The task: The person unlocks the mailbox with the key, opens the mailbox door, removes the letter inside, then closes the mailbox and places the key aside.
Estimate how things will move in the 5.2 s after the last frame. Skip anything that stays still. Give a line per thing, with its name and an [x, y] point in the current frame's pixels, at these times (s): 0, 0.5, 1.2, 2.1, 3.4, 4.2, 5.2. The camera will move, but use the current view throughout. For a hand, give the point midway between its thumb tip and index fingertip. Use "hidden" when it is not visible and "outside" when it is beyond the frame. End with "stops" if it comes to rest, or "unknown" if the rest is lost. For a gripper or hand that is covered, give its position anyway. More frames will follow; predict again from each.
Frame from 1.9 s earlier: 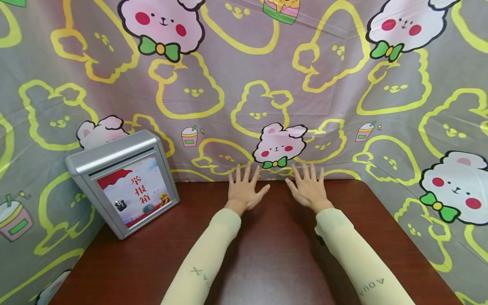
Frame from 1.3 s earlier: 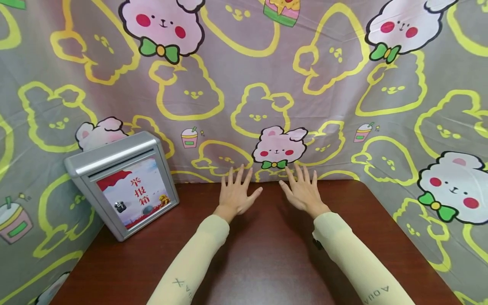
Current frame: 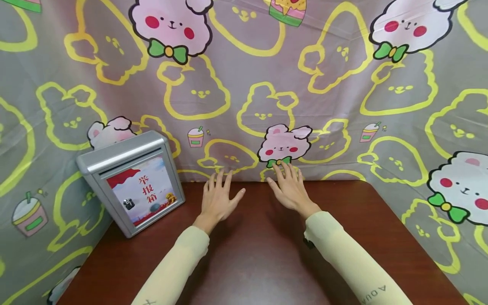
left hand: [238, 180] [224, 180] [209, 181] [178, 187] [97, 184] [79, 178] [79, 175]
right hand: [271, 171] [258, 171] [246, 173] [229, 175] [196, 169] [178, 171] [172, 171]

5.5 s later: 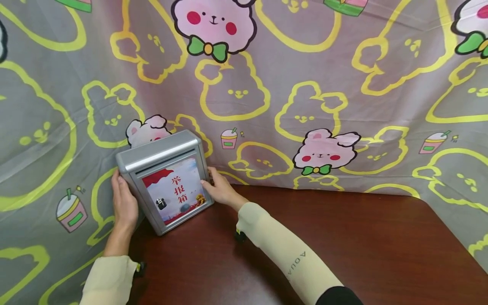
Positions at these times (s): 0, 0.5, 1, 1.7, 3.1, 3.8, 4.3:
silver mailbox with printed door: [166, 183] [166, 183] [169, 181] [178, 173] [234, 161] [265, 160] [281, 162]
black-headed keys: [161, 204] [161, 205] [163, 202] [171, 196] [221, 185] [248, 181] [263, 183]
left hand: [117, 171] [117, 172] [121, 168] [129, 155] [191, 139] [223, 135] [238, 134]
right hand: [203, 174] [203, 175] [205, 175] [217, 167] [272, 160] [301, 164] [317, 168]

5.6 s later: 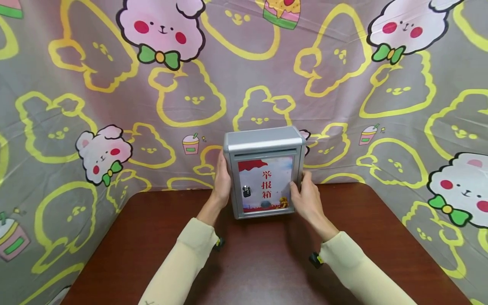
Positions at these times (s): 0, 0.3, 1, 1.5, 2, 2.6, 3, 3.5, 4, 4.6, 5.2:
left hand: [225, 147] [227, 149] [229, 153] [230, 155] [231, 155] [230, 156] [227, 149] [238, 138] stops

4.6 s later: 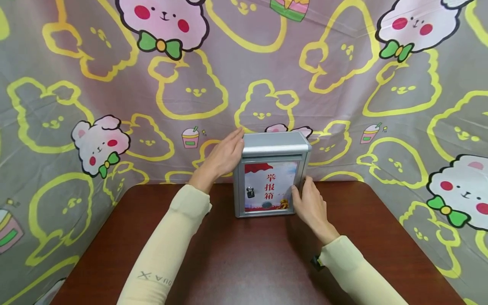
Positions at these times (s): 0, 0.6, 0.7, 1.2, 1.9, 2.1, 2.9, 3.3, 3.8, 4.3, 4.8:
right hand: [299, 182] [300, 183] [299, 182] [299, 182] [275, 194] [268, 193] [251, 200] stops

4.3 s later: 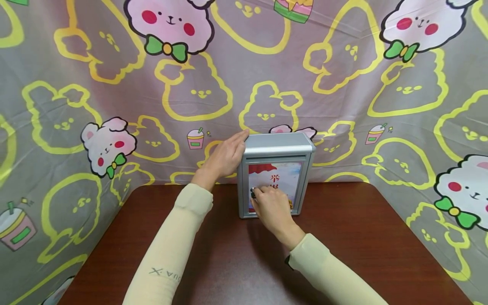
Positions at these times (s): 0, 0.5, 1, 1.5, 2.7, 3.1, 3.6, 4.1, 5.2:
right hand: [254, 198] [254, 198] [254, 200] [255, 201] [255, 201] [256, 202] [256, 203] [258, 205] [261, 211]

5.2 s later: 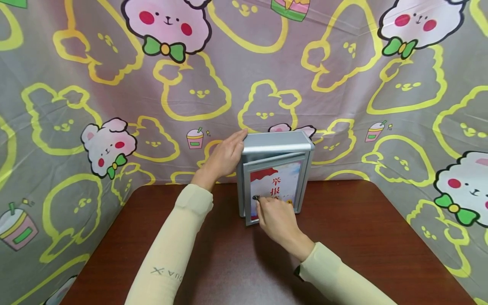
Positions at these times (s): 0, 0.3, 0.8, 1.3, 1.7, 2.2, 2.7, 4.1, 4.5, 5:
black-headed keys: [257, 198] [258, 199] [260, 202] [261, 204] [263, 206] [266, 209] [271, 214] [291, 225] [298, 228] [305, 229]
right hand: [261, 209] [261, 211] [262, 214] [266, 218] [269, 221] [273, 224] [279, 228] [296, 235] [302, 236] [308, 236]

